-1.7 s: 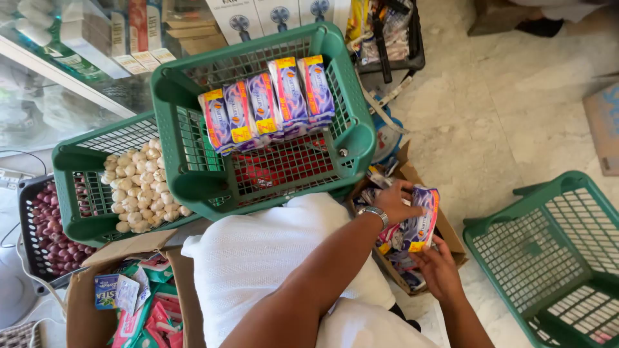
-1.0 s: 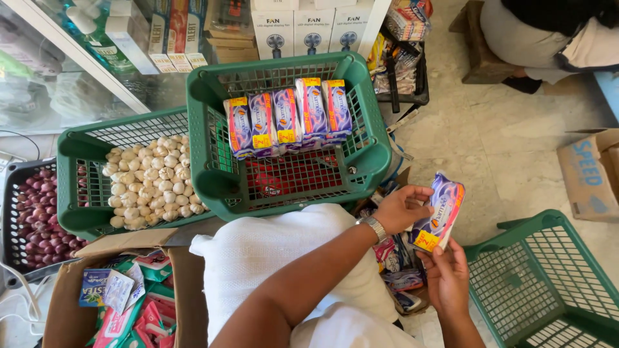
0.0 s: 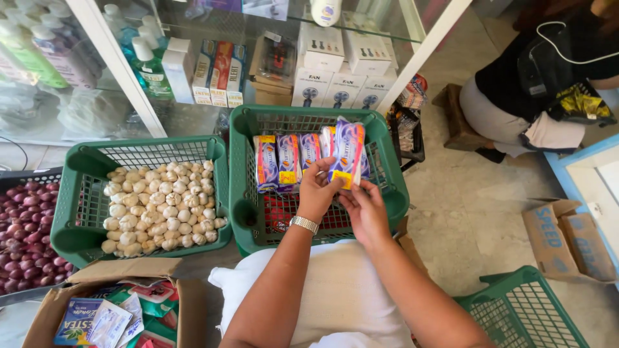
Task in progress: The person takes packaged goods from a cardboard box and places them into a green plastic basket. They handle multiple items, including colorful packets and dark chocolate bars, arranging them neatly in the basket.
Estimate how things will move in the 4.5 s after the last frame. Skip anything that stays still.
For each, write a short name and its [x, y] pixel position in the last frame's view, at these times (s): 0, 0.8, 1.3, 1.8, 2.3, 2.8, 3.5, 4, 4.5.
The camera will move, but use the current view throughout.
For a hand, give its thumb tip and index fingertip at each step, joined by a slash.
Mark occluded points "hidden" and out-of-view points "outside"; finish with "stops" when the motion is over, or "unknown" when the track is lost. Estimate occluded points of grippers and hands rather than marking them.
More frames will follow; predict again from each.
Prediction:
purple Charmee pad pack: [347, 153] [305, 151] stops
left hand: [343, 180]/[334, 160] [304, 167]/[295, 159] [309, 170]/[293, 159] [315, 171]/[301, 161] [316, 172]/[301, 164] [297, 172]/[292, 171] [340, 192]/[337, 185] [415, 258]/[415, 246] [383, 263]/[378, 257]
right hand: [357, 187]/[358, 183] [319, 176]/[319, 171] [320, 173]/[318, 168] [325, 173]/[325, 170] [325, 171]/[321, 167] [324, 175]/[323, 174] [367, 203]/[360, 195] [440, 272]/[433, 263] [410, 275]/[405, 270]

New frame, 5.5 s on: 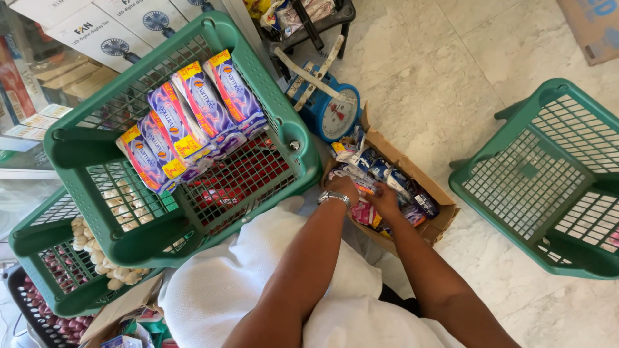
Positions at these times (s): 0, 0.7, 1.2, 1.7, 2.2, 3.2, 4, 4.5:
purple Charmee pad pack: [358, 181] [374, 186] [383, 187] [389, 194] [395, 194] [205, 183] [26, 165] [107, 154]
left hand: [357, 197]/[346, 186] [351, 186]/[354, 163] [362, 175]/[355, 170] [381, 179]/[371, 169] [384, 183]/[380, 160] [204, 244]/[166, 184] [38, 207]/[26, 200] [111, 176]/[102, 164]
right hand: [363, 195]/[374, 184] [391, 187]/[384, 196] [405, 199]/[400, 193] [405, 216]/[403, 208] [416, 218]/[416, 204] [265, 220]/[261, 191] [107, 184]/[111, 174] [143, 169]/[144, 162]

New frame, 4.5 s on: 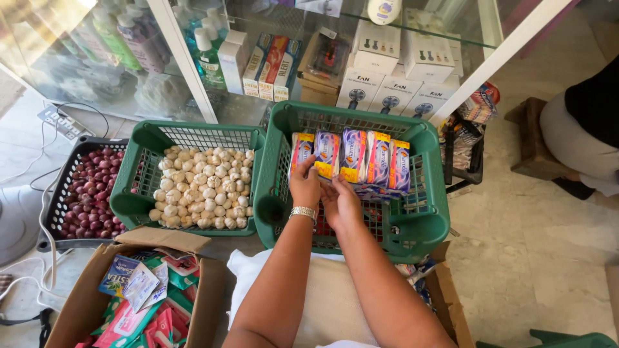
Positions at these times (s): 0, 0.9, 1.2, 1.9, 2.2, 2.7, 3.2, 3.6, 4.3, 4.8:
left hand: [315, 168]/[314, 157] [324, 171]/[312, 159] [326, 173]/[315, 163] [325, 175]/[317, 166] [364, 190]/[358, 175] [470, 291]/[474, 278] [416, 269]/[415, 261] [431, 266]/[411, 254] [435, 278]/[422, 274] [433, 298]/[427, 301]
right hand: [336, 179]/[335, 174] [332, 181]/[338, 173] [334, 181]/[331, 172] [360, 183]/[370, 173] [463, 250]/[457, 241] [488, 322]/[482, 312] [444, 289]/[444, 279] [409, 258]/[409, 251] [423, 285]/[429, 273] [436, 302]/[456, 289]

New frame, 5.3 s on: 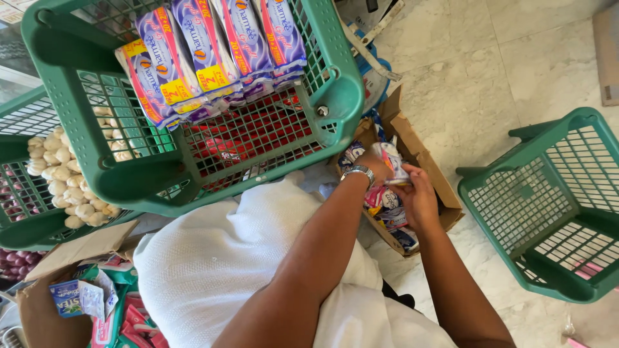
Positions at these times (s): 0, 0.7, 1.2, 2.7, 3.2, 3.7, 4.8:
purple Charmee pad pack: [391, 162] [423, 156] [437, 152] [116, 95] [117, 95] [115, 87] [113, 82]
left hand: [393, 175]/[382, 174] [407, 183]/[408, 156] [426, 190]/[409, 146] [128, 124]/[119, 115] [141, 124]/[139, 131] [137, 123]/[138, 124] [143, 122]/[157, 110]
right hand: [410, 175]/[405, 164] [417, 179]/[414, 171] [439, 182]/[442, 173] [160, 122]/[164, 112] [155, 128]/[157, 111] [146, 135]/[154, 114] [149, 134]/[154, 116]

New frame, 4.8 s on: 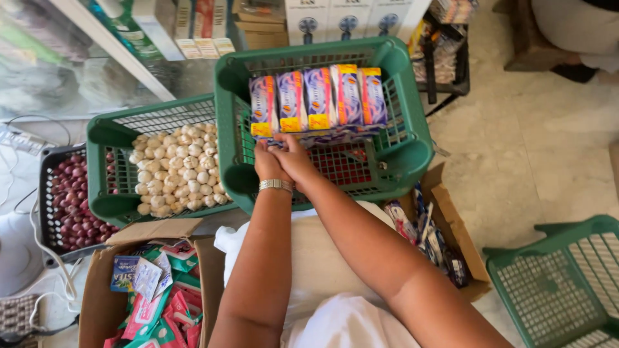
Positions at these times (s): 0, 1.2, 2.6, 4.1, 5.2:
purple Charmee pad pack: [437, 275] [437, 275] [440, 278] [468, 266] [371, 177]
left hand: [259, 140]/[271, 135] [441, 223]/[442, 209] [421, 270]/[418, 263] [454, 252]/[451, 239] [334, 160]/[335, 153]
right hand: [271, 147]/[275, 137] [459, 265]/[460, 256] [442, 288]/[440, 271] [483, 288]/[480, 282] [401, 224]/[425, 189]

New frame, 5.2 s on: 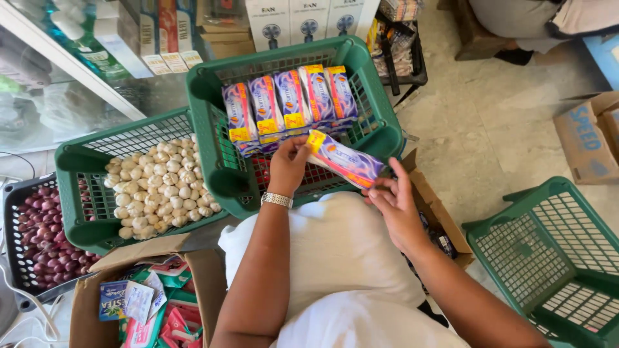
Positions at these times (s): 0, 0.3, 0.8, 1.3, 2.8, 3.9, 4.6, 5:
purple Charmee pad pack: [344, 159] [296, 139] [254, 111] [233, 103] [226, 104] stops
pink packet: [379, 221] [379, 221] [379, 221] [379, 221] [379, 221] [392, 225] [417, 247] [423, 245]
left hand: [310, 148]/[310, 142] [257, 129]/[261, 118] [248, 131]/[244, 119] [246, 133]/[236, 131] [251, 140]/[244, 132] [396, 222]/[394, 212] [391, 213]/[391, 207] [390, 217]/[389, 208]
right hand: [373, 194]/[391, 162] [322, 168]/[331, 147] [271, 135]/[276, 125] [245, 131]/[243, 125] [401, 170]/[403, 162] [373, 229]/[373, 226] [375, 236]/[372, 233] [383, 229]/[381, 218]

